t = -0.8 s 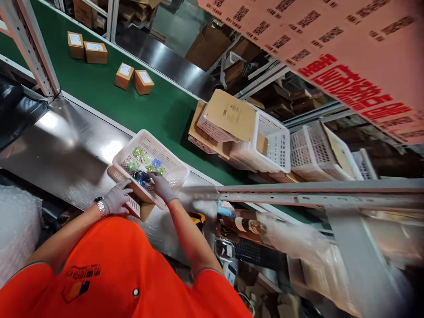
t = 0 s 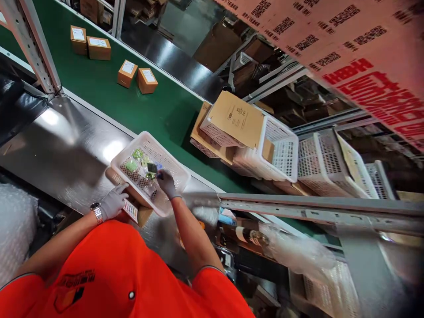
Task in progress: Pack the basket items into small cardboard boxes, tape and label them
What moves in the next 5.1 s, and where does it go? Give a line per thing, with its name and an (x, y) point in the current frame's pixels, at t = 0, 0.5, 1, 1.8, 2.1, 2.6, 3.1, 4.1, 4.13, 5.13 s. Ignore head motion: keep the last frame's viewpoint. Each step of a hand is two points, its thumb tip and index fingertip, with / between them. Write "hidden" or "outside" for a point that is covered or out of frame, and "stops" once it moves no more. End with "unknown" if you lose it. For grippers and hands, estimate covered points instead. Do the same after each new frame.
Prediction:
small cardboard box: (136, 207) (137, 206) (137, 205) (134, 204) (130, 204) (135, 205) (136, 207) (127, 207) (127, 208) (135, 213)
bunch of blue and black packets: (154, 170) (153, 171) (160, 177) (164, 186) (133, 204) (135, 204) (135, 204) hidden hidden hidden
bunch of green packets: (136, 161) (136, 161) (136, 161) (136, 161) (136, 161) (136, 161) (133, 161) (126, 206) (127, 206) (134, 213)
left hand: (121, 209)/(122, 209) (122, 210)/(124, 209) (122, 209)/(124, 208) (123, 207)/(124, 206) (123, 206)/(124, 205) (124, 206)/(125, 207) (123, 209)/(124, 208) (124, 204)/(129, 190) (124, 204)/(129, 189) (123, 220)/(127, 202)
right hand: (156, 176)/(154, 174) (147, 178)/(153, 167) (157, 180)/(157, 178) (153, 189)/(158, 188) (135, 212)/(134, 203) (149, 173)/(149, 164) (133, 166)/(133, 158) (129, 208)/(124, 202) (129, 208)/(124, 202) (143, 215)/(144, 209)

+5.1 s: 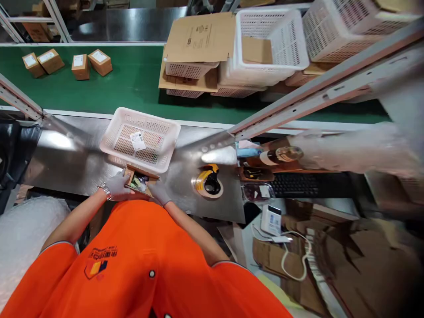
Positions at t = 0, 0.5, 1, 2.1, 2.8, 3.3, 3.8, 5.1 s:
small cardboard box: (140, 183) (142, 182) (141, 183) (136, 186) (138, 189) (142, 188) (142, 186) (153, 191)
left hand: (132, 192)/(132, 177) (134, 181)/(127, 171) (134, 175)/(124, 166) (129, 177)/(126, 179) (133, 190)/(132, 185) (133, 187)/(130, 180) (137, 185)/(124, 173) (138, 180)/(141, 175)
right hand: (147, 181)/(146, 176) (156, 172)/(149, 179) (149, 183)/(152, 177) (142, 193)/(145, 195) (142, 187)/(146, 192) (151, 193)/(150, 190) (152, 186)/(149, 175) unknown

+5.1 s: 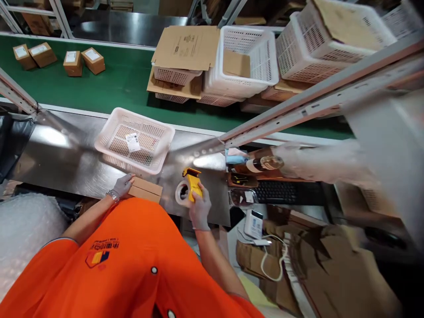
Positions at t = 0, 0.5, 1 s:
small cardboard box: (145, 191) (140, 194) (136, 197)
left hand: (130, 179)/(134, 175) (135, 180)/(136, 175) (136, 176)/(135, 185)

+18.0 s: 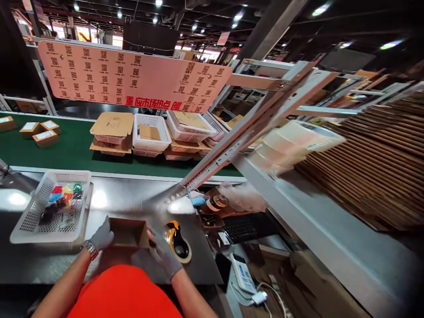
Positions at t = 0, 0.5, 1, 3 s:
yellow tape dispenser: (177, 242) (177, 242) (177, 242) (135, 231)
left hand: (116, 231)/(115, 217) (129, 252)/(119, 237) (122, 234)/(115, 218) (116, 212)/(118, 225)
right hand: (146, 229)/(141, 226) (132, 228)/(132, 227) (139, 227)/(135, 227) (142, 231)/(136, 225)

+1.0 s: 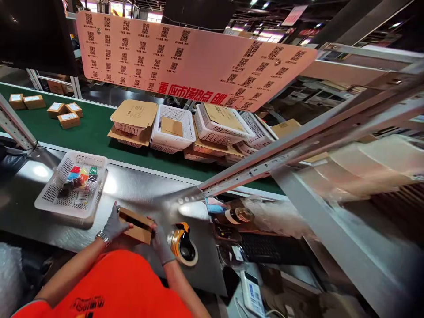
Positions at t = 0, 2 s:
yellow tape dispenser: (182, 244) (145, 225)
left hand: (131, 223)/(126, 206) (128, 202)/(128, 214)

